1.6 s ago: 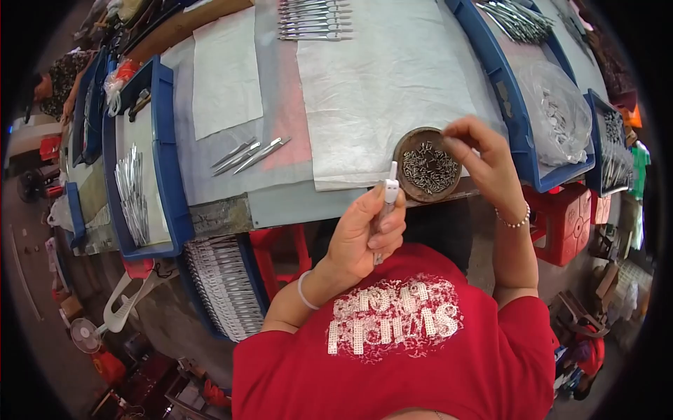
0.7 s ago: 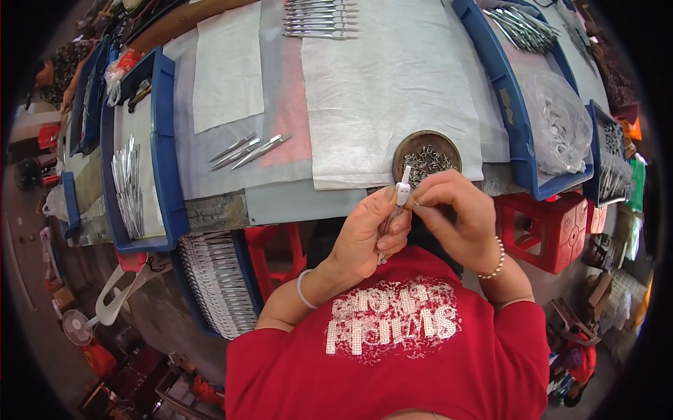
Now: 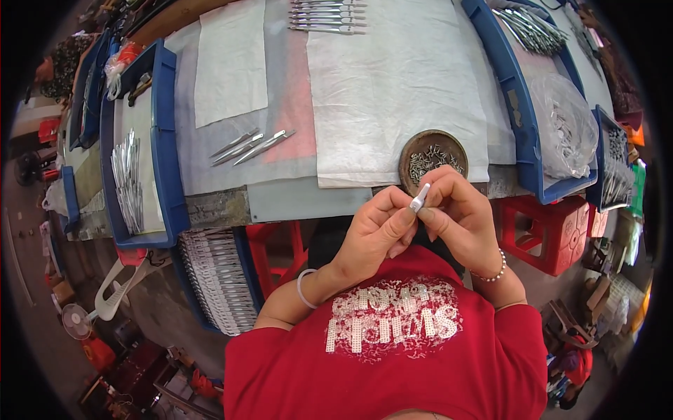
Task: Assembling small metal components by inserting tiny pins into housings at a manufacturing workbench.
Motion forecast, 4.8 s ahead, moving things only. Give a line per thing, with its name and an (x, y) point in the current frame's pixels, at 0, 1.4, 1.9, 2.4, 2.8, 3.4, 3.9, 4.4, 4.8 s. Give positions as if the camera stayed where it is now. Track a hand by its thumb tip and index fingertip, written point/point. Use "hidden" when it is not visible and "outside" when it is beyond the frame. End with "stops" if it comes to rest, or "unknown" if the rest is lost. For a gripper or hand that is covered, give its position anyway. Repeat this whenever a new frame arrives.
metal drawing compass with white head: (412, 212) (393, 218) (385, 213) (395, 216) (403, 218) (403, 211) (421, 199) (424, 198) (412, 198)
tiny metal pin: hidden (440, 144) (438, 182) (409, 199) hidden hidden hidden (443, 181) (432, 178)
left hand: (407, 207)/(416, 212) (382, 193)/(410, 209) (376, 189)/(402, 202) (388, 194)/(401, 207) (399, 201)/(408, 213) (400, 191)/(412, 204) (416, 175)/(428, 189) (413, 170)/(432, 188) (404, 171)/(426, 192)
right hand: (422, 211)/(427, 202) (449, 148)/(448, 141) (445, 183)/(443, 174) (418, 203)/(419, 198) (416, 217)/(421, 208) (418, 202)/(423, 195) (438, 189)/(444, 182) (448, 182)/(454, 176) (441, 187)/(440, 177)

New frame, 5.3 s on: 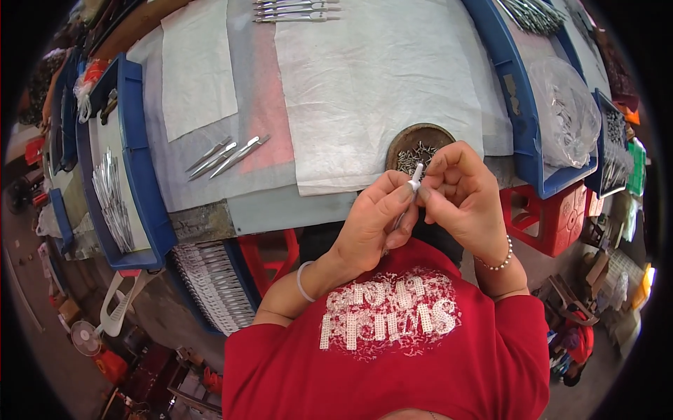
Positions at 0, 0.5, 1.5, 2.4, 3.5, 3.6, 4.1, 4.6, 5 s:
metal drawing compass with white head: (406, 204) (414, 231) (382, 234) (355, 233) (295, 26) stops
pointed metal compass leg: (239, 156) (239, 156) (239, 156) (239, 156) (239, 156) (239, 156) (239, 156) (243, 151) (247, 170)
left hand: (403, 181)/(413, 193) (416, 197)/(434, 218) (384, 198)/(404, 215) (362, 191)/(387, 212) (232, 197)/(224, 179) (232, 194)/(225, 177) (246, 161)/(245, 148) (270, 151)/(268, 141) (263, 173)/(248, 160)
right hand: (427, 189)/(431, 169) (452, 133)/(442, 131) (413, 211)/(397, 197) (349, 136)/(344, 132) (324, 27)/(321, 22) (326, 25)/(324, 21) (379, 292)/(354, 301) outside outside

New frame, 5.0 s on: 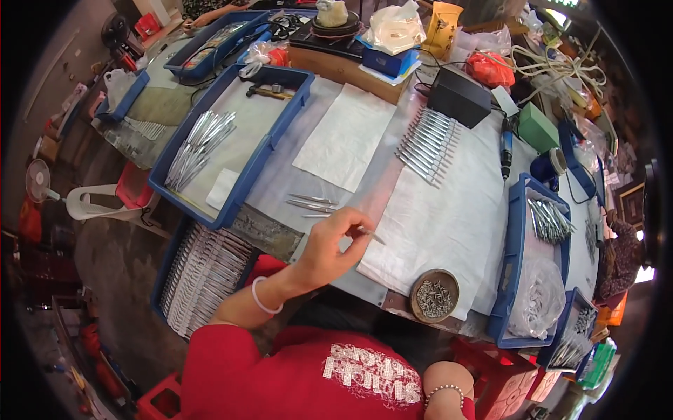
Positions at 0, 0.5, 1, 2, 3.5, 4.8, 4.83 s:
pointed metal compass leg: (361, 230) (408, 279) (400, 306) (412, 313) (418, 312) (438, 335) (438, 335)
left hand: (366, 238)/(369, 226) (382, 286)/(377, 277) (380, 321)/(386, 308) (408, 320)/(410, 314) (416, 319)/(411, 319) (434, 344)/(433, 341) (434, 344)/(433, 341)
right hand: outside (420, 308)/(419, 297) (406, 300)/(399, 300) (421, 292)/(411, 297) (424, 296)/(422, 300) (446, 321)/(439, 323) (446, 321)/(439, 323)

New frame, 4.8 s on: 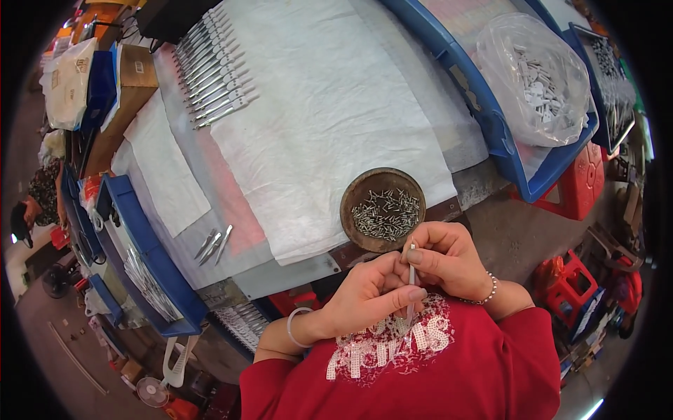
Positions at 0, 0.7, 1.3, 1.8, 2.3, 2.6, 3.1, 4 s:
pointed metal compass leg: (411, 281) (395, 282) (384, 284) (316, 262) (287, 282) (291, 273) (289, 264) (312, 281)
left hand: (416, 291)/(417, 281) (404, 293)/(405, 271) (392, 291)/(391, 283) (279, 266)/(291, 260) (254, 281)/(269, 263) (264, 268)/(277, 249) (265, 255)/(280, 240) (288, 269)/(302, 258)
right hand: (412, 251)/(408, 256) (391, 248)/(385, 255) (381, 251)/(376, 256) (452, 181)/(439, 152) outside outside outside outside

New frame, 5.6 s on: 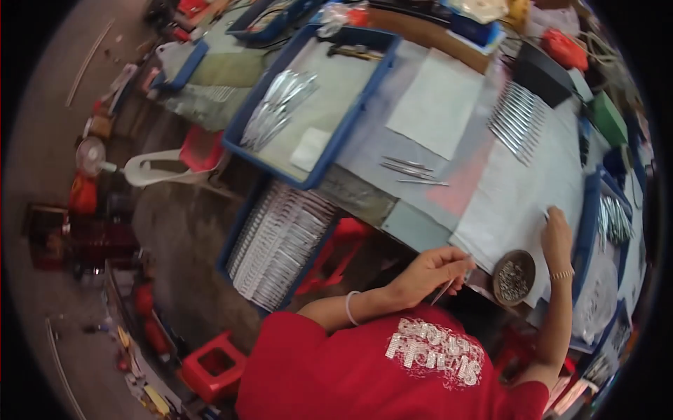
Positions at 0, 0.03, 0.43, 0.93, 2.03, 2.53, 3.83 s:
pointed metal compass leg: (450, 281) (451, 277) (476, 274) (489, 287) (475, 299) (478, 302) (508, 316)
small bunch of metal compass legs: (547, 214) (552, 218) (560, 239) stops
metal compass leg with thumbscrew: hidden hidden (490, 304) (497, 288) (477, 302) (480, 305) (507, 320)
left hand: (464, 265)/(471, 267) (463, 265)/(471, 268) (478, 272)/(483, 268) (482, 290)/(485, 283) (496, 280)/(491, 283) (503, 289)/(494, 287) (519, 302)/(511, 320)
right hand: (552, 222)/(550, 214) (553, 223)/(552, 215) (502, 294)/(500, 289) (490, 289)/(497, 283) (498, 265)/(497, 275) (507, 273)/(504, 283) (594, 300)/(595, 300)

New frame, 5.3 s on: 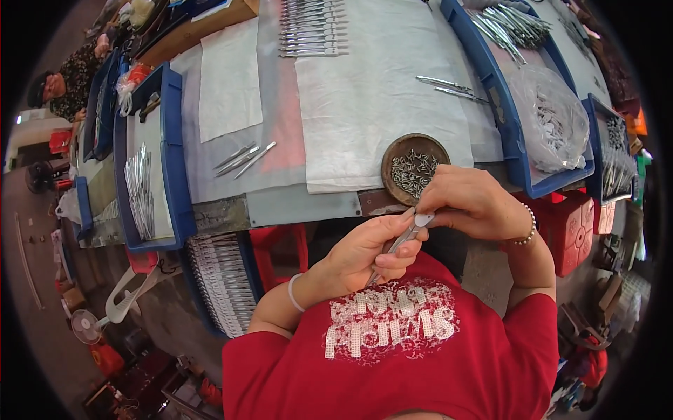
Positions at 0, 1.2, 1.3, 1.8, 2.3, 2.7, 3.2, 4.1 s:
pointed metal compass leg: (393, 249) (398, 239) (398, 239) (392, 235) (364, 222) (369, 223) (377, 220) (385, 216)
metal compass leg with thumbscrew: (397, 251) (402, 241) (402, 241) (396, 237) (368, 223) (373, 224) (381, 221) (388, 218)
white plastic compass head: (423, 218) (413, 207) (413, 206) (406, 203) (373, 188) (380, 190) (391, 188) (398, 189)
tiny metal pin: hidden hidden hidden hidden hidden hidden (428, 153) (396, 200)
left hand: (403, 212)/(419, 233) (400, 199)/(419, 216) (399, 198)/(419, 215) (392, 196)/(413, 212) (359, 186)/(383, 197) (363, 187)/(390, 198) (372, 184)/(399, 199) (382, 190)/(397, 204)
right hand: (433, 223)/(426, 206) (412, 124)/(402, 141) (412, 124)/(403, 140) (398, 121)/(389, 137) (438, 156)/(435, 146) (425, 156)/(426, 150) (435, 157)/(435, 151) (401, 203)/(411, 195)

